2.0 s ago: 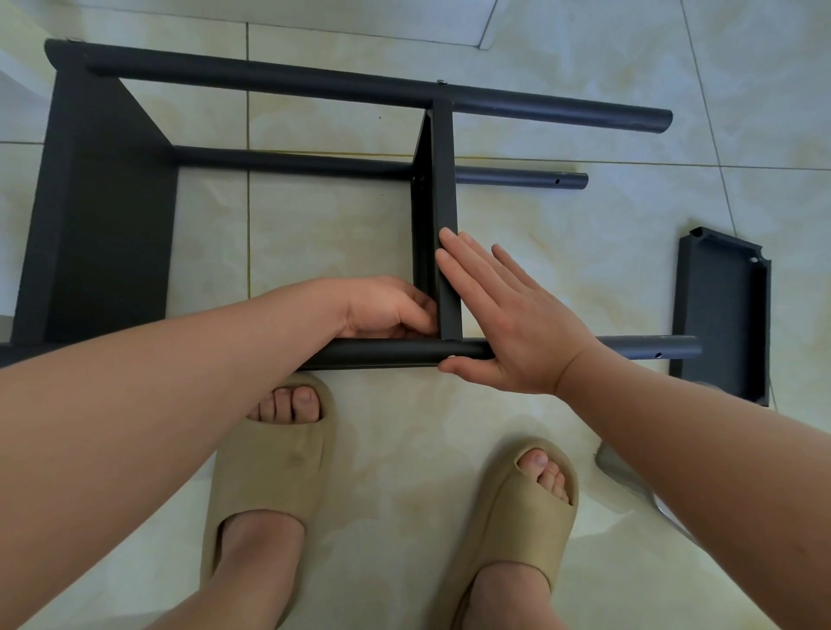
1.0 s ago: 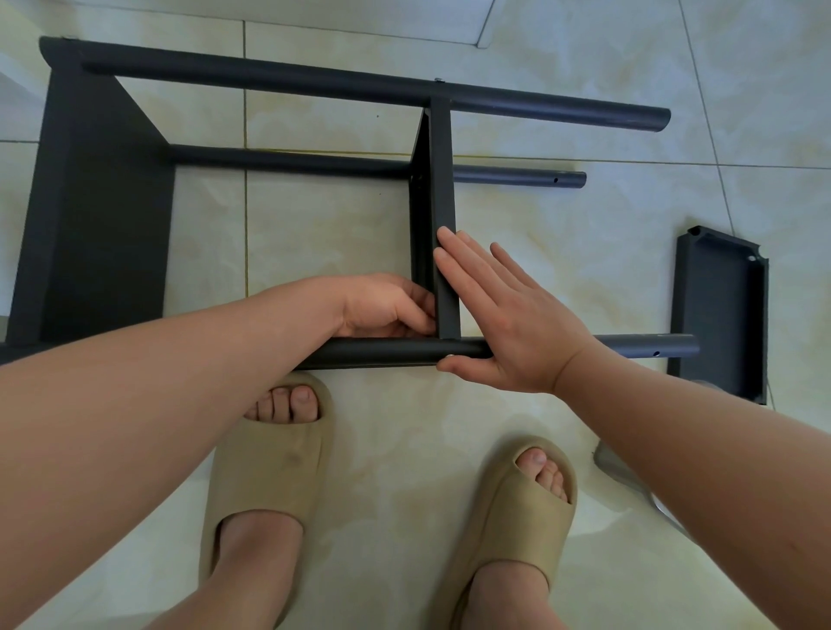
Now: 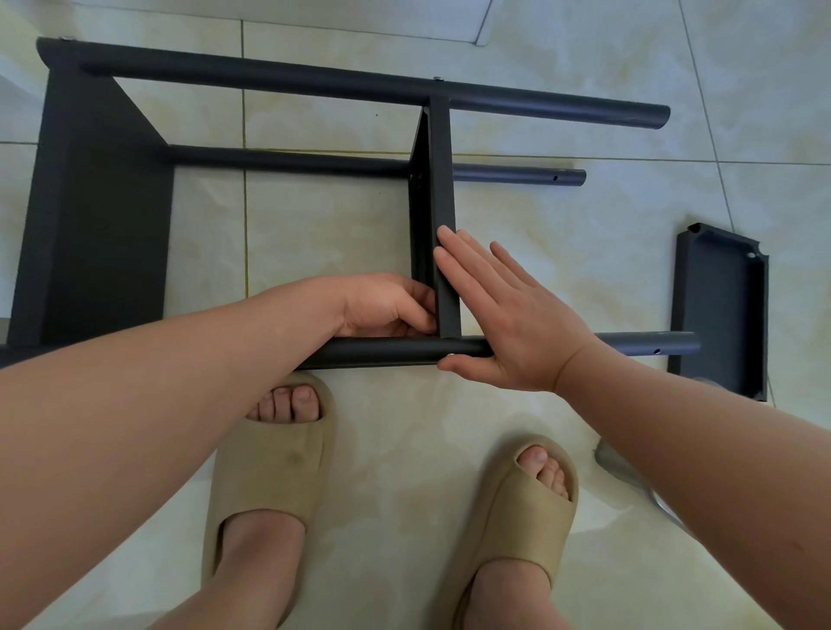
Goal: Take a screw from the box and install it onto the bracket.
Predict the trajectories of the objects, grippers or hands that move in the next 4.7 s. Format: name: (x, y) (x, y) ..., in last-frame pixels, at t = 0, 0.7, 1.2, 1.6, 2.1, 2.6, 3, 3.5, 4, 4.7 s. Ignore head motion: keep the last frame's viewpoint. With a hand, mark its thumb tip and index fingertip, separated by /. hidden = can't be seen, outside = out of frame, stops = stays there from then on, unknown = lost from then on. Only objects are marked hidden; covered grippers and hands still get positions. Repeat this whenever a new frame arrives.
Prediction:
left hand: (430, 335)/(449, 330) (426, 337)/(444, 337) (434, 332)/(444, 340) (426, 333)/(441, 335) (440, 332)/(444, 338) (426, 333)/(442, 331) (433, 335)/(446, 351) (428, 334)/(444, 333) (399, 327)/(397, 352) (391, 218)/(393, 215)
right hand: (436, 349)/(447, 247) (436, 350)/(446, 246) (436, 349)/(447, 247) (436, 350)/(446, 246) (437, 350)/(446, 247) (435, 349)/(445, 248) (436, 350)/(446, 247) (436, 349)/(446, 248) (435, 354)/(442, 248) (544, 220)/(524, 156)

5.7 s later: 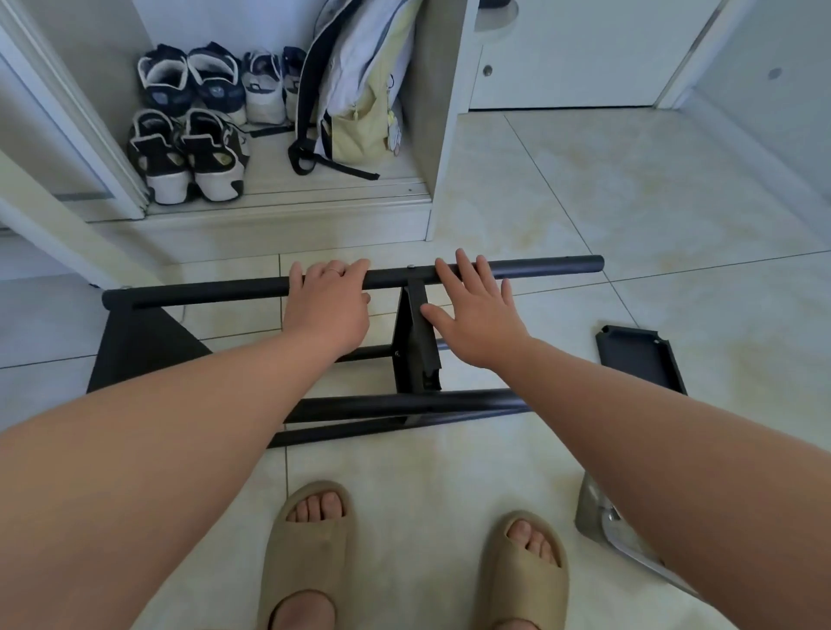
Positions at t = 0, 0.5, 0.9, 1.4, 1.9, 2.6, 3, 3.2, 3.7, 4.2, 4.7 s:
translucent plastic hardware box: (643, 533) (643, 533) (643, 533) (643, 533) (660, 529) (664, 528) (666, 529) (667, 529) (643, 527) stops
left hand: (360, 289)/(362, 260) (401, 295)/(381, 252) (545, 397)/(545, 337) (604, 526)/(605, 485) (612, 510)/(605, 510) (612, 511)/(600, 504) (612, 511)/(599, 504) (611, 511)/(597, 503) (596, 500)/(568, 488) (514, 451)/(499, 456) (361, 394)/(366, 376)
right hand: (427, 300)/(440, 257) (453, 309)/(464, 265) (614, 409)/(620, 349) (658, 513)/(650, 495) (612, 513)/(610, 493) (622, 513)/(611, 500) (608, 512)/(606, 499) (602, 519)/(604, 510) (647, 490)/(633, 496) (629, 414)/(598, 418) (483, 392)/(458, 389)

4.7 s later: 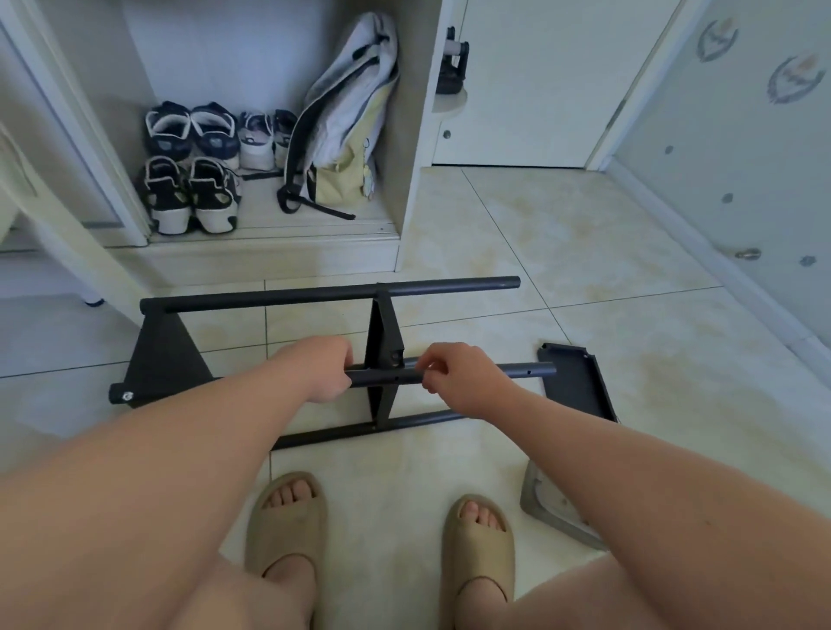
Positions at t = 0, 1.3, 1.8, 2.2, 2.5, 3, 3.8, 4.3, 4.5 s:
silver screw: hidden (419, 362) (410, 362) (399, 364) (398, 362) (396, 363) (390, 371) (392, 369) hidden
left hand: (345, 377)/(347, 366) (376, 377)/(401, 321) (377, 364)/(396, 325) (379, 366)/(394, 326) (382, 367)/(381, 335) (382, 373)/(379, 344) (374, 371)/(375, 372) (375, 372)/(382, 373) (374, 372)/(375, 375)
right hand: (434, 370)/(417, 370) (432, 361)/(427, 362) (425, 365)/(421, 367) (411, 368)/(408, 369) (410, 365)/(407, 367) (408, 363)/(405, 365) (398, 371)/(397, 375) (402, 371)/(400, 372) (405, 366)/(398, 374)

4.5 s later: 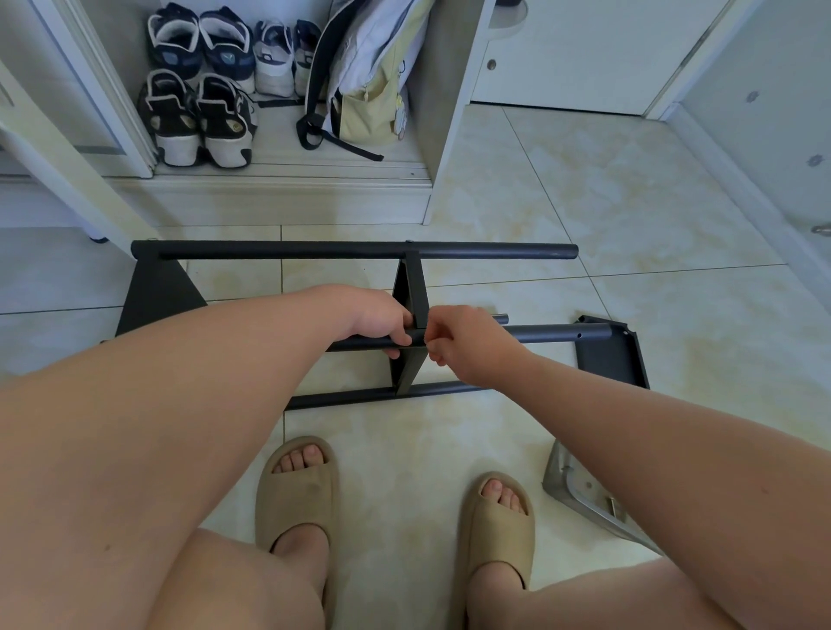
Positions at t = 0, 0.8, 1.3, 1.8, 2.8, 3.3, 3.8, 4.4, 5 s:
translucent plastic hardware box: (593, 494) (593, 494) (593, 494) (593, 494) (628, 494) (633, 492) (640, 489) (624, 504) (624, 504)
left hand: (403, 343)/(404, 345) (403, 343)/(404, 338) (460, 299)/(454, 281) (583, 430)/(585, 419) (576, 469)/(570, 469) (575, 470)/(570, 468) (576, 471)/(569, 470) (545, 439)/(527, 439) (462, 300)/(492, 335)
right hand: (441, 340)/(433, 348) (430, 333)/(439, 333) (516, 361)/(523, 365) (653, 464)/(640, 456) (634, 511)/(621, 495) (633, 507)/(621, 489) (625, 507)/(615, 490) (631, 457)/(624, 464) (482, 314)/(465, 314)

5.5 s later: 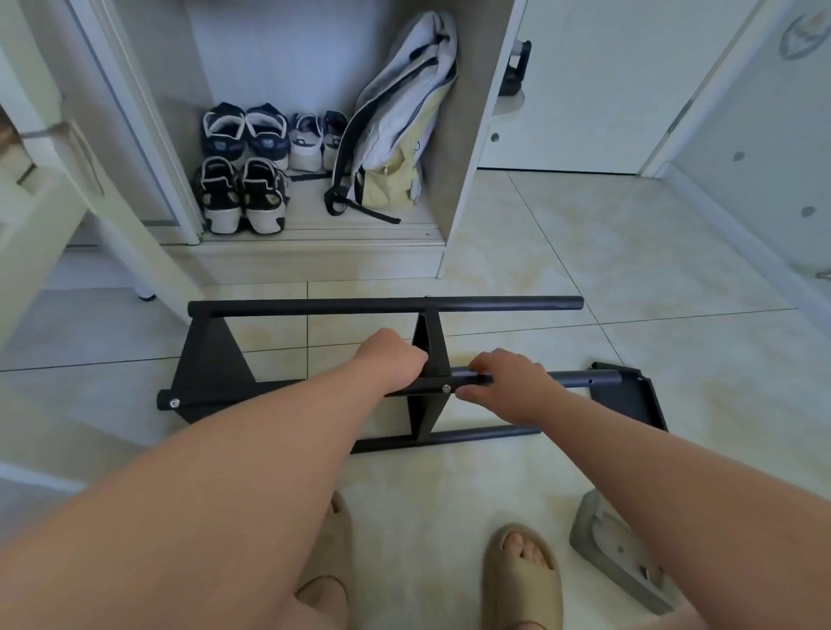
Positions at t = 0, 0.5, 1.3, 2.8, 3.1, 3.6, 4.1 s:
black metal shelf rack: (386, 374) (385, 378) (414, 472) (416, 495) (411, 483) (409, 480) (408, 477)
left hand: (414, 362)/(403, 367) (440, 358)/(421, 373) (472, 539)/(459, 562) (472, 548)/(455, 562) (420, 531)/(451, 529) (469, 557)/(472, 556) (462, 557)/(476, 566)
right hand: (455, 384)/(471, 373) (441, 385)/(462, 391) (474, 584)/(505, 590) (473, 599)/(473, 471) (472, 594)/(473, 470) (474, 596)/(497, 464) (474, 592)/(497, 463)

